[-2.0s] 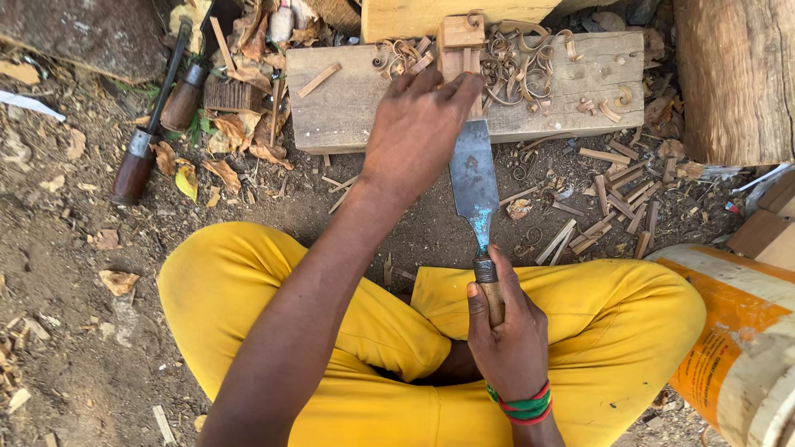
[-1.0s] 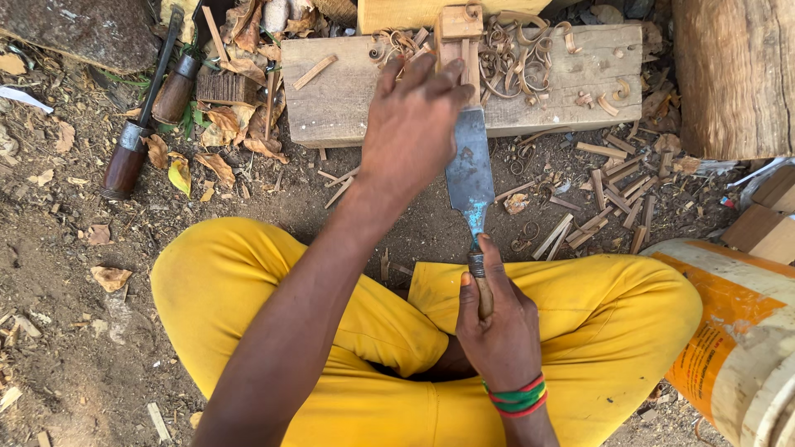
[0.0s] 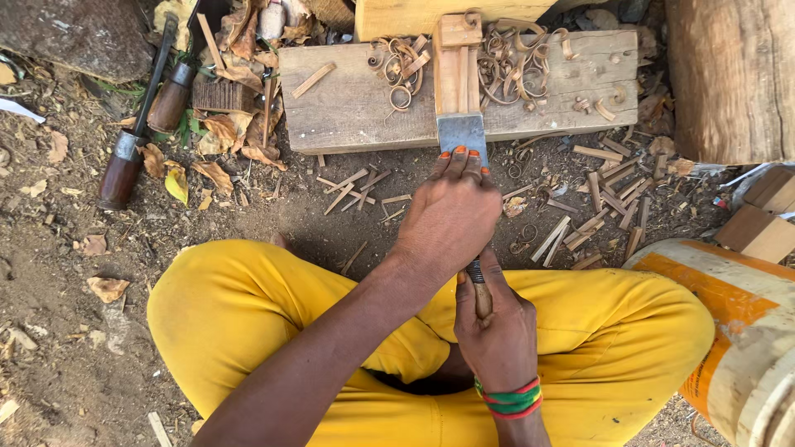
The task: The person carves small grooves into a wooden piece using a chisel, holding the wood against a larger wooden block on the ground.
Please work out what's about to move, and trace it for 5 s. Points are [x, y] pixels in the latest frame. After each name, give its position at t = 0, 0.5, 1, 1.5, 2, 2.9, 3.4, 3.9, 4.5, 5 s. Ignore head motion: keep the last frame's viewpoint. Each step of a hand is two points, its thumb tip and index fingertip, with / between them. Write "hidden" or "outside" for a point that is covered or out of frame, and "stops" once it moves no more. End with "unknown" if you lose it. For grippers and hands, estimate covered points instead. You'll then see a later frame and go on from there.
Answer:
wide flat chisel with wooden handle: [468, 211] [464, 156] [506, 191] [533, 146] [561, 209] [519, 192] [522, 194] [487, 223] [481, 216] [476, 215]
left hand: [474, 203]/[474, 178] [470, 136]/[471, 123] [400, 88]/[422, 59] [435, 119]/[461, 104] [436, 128]/[456, 106] [456, 133]/[479, 107] [445, 120]/[483, 90] [432, 120]/[476, 74] stops
right hand: [462, 279]/[479, 244] [454, 229]/[459, 201] [495, 243]/[509, 198] [515, 224]/[535, 185] [536, 272]/[558, 240] [502, 256]/[521, 227] [503, 263]/[521, 232] [481, 293]/[498, 256] [476, 284]/[491, 252] [472, 283]/[487, 251]

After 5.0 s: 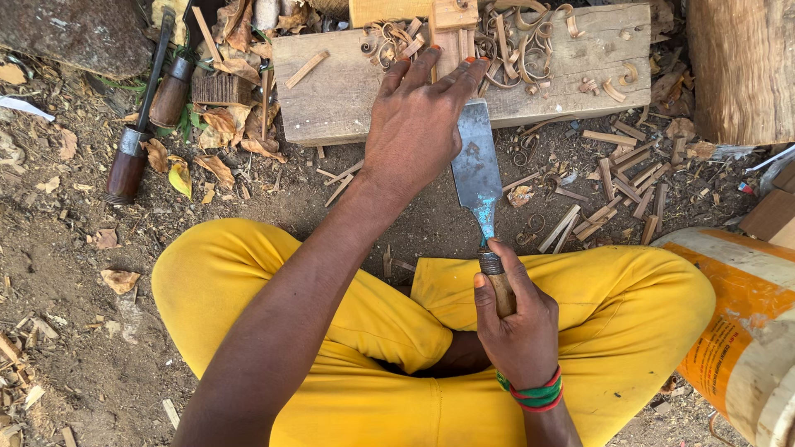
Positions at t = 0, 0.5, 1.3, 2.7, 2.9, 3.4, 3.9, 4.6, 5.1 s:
wide flat chisel with wooden handle: [482, 205] [481, 202] [459, 147] [510, 191] [510, 190] [516, 199] [482, 204] [479, 201] [476, 189]
left hand: [438, 111]/[475, 61] [439, 108]/[475, 57] [513, 145]/[563, 133] [442, 104]/[461, 91] [439, 106]/[458, 91] [423, 108]/[456, 84] [430, 110]/[462, 77] [431, 109]/[457, 79] [447, 141]/[457, 118]
right hand: [477, 274]/[493, 242] [476, 270]/[490, 235] [453, 219]/[465, 177] [502, 259]/[518, 229] [501, 256]/[518, 227] [500, 273]/[519, 236] [477, 277]/[493, 241] [474, 274]/[489, 236] [468, 263]/[482, 218]

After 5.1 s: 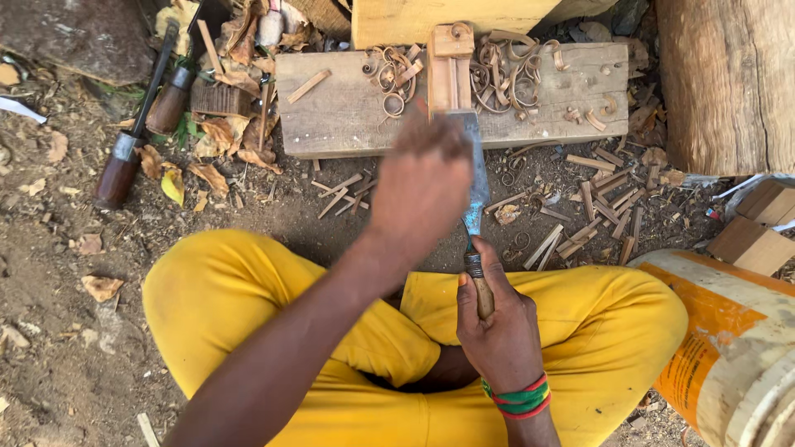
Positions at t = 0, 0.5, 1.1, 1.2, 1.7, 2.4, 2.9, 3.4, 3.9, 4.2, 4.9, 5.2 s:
wide flat chisel with wooden handle: [472, 209] [459, 160] [541, 223] [524, 221] [506, 205] [485, 226] [481, 221] [481, 220] [479, 222] [480, 224] [473, 220] [484, 224]
left hand: [445, 162]/[455, 142] [456, 145]/[458, 124] [447, 137]/[465, 110] [443, 140]/[469, 113] [423, 147]/[461, 119] [424, 129]/[465, 93] [415, 134]/[461, 121] [424, 133]/[459, 119] [431, 125]/[455, 104] [420, 126]/[453, 108] [423, 121]/[465, 76] [435, 120]/[460, 98]
right hand: [463, 279]/[477, 236] [450, 233]/[463, 190] [522, 273]/[536, 239] [507, 273]/[525, 238] [488, 270]/[505, 237] [473, 293]/[489, 258] [469, 288]/[484, 256] [470, 288]/[485, 256] [470, 290]/[484, 259] [470, 288]/[485, 258] [464, 287]/[481, 255] [471, 288]/[491, 258]

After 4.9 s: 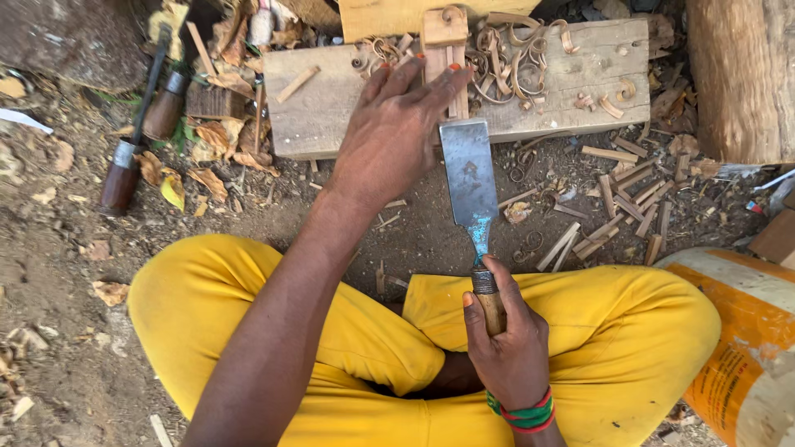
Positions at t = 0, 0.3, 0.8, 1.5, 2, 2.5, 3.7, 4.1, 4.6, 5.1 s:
left hand: [422, 117]/[464, 66] [434, 115]/[459, 90] [435, 114]/[450, 98] [419, 119]/[453, 109] [429, 126]/[448, 106] [422, 122]/[451, 98] [428, 113]/[456, 100] stops

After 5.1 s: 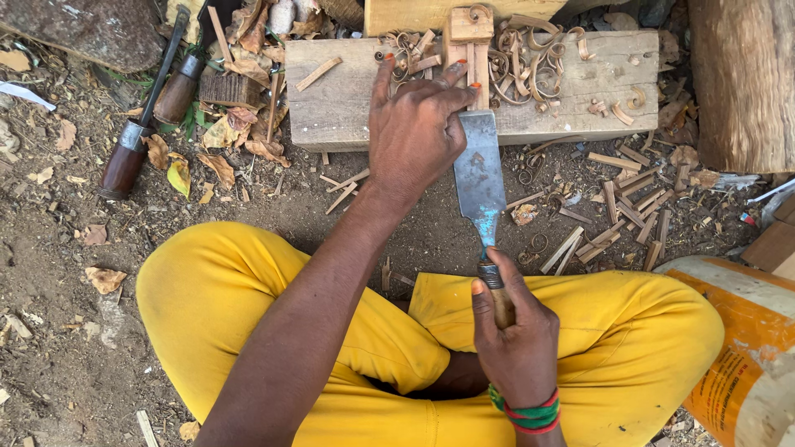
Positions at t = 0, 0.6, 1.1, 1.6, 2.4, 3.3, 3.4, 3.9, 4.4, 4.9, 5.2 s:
wide flat chisel with wooden handle: [484, 216] [493, 203] [492, 221] [490, 218] [480, 181] [522, 225] [514, 220] [506, 220] [493, 218] [485, 218] [487, 216]
left hand: [441, 110]/[468, 100] [447, 105]/[478, 88] [444, 106]/[472, 95] [443, 108]/[469, 93] [525, 185]/[571, 181] [434, 96]/[470, 75] [437, 109]/[477, 84] [455, 117]/[472, 87] [434, 123]/[473, 84] [449, 123]/[471, 84] [447, 122]/[469, 85]
right hand: [476, 284]/[491, 250] [490, 271]/[502, 236] [487, 291]/[502, 258] [484, 290]/[498, 252] [470, 245]/[477, 217] [505, 294]/[524, 257] [499, 290]/[516, 255] [488, 287]/[506, 251] [481, 287]/[500, 253] [473, 288]/[491, 251] [474, 289]/[493, 251]

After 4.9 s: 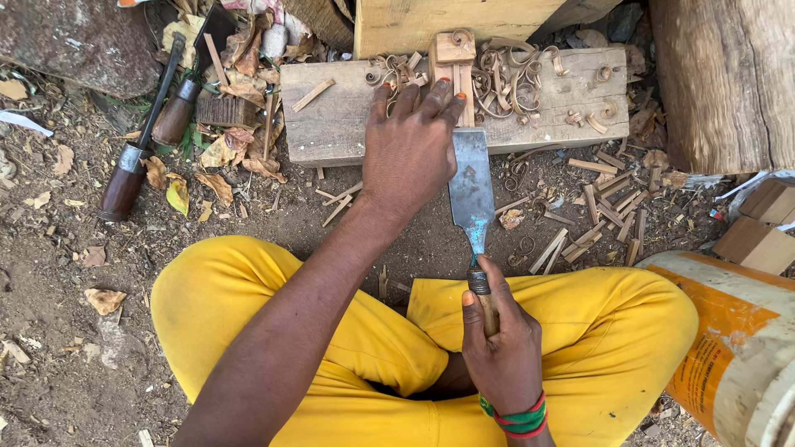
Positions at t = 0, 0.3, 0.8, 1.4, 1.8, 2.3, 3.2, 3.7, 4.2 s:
wide flat chisel with wooden handle: [475, 226] [476, 224] [474, 223] [466, 183] [479, 177] [502, 217] [494, 221] [496, 224] [479, 221]
left hand: [437, 138]/[455, 101] [434, 137]/[453, 103] [436, 138]/[455, 98] [460, 171]/[460, 136] [447, 132]/[465, 96] [418, 140]/[460, 110] [435, 134]/[450, 124] [417, 127]/[458, 116] [420, 132]/[455, 111]
right hand: [466, 293]/[481, 257] [467, 293]/[483, 256] [465, 291]/[481, 250] [459, 251]/[475, 208] [465, 232]/[481, 192] [489, 288]/[503, 252] [483, 285]/[496, 250] [484, 290]/[499, 254] [474, 290]/[489, 249]

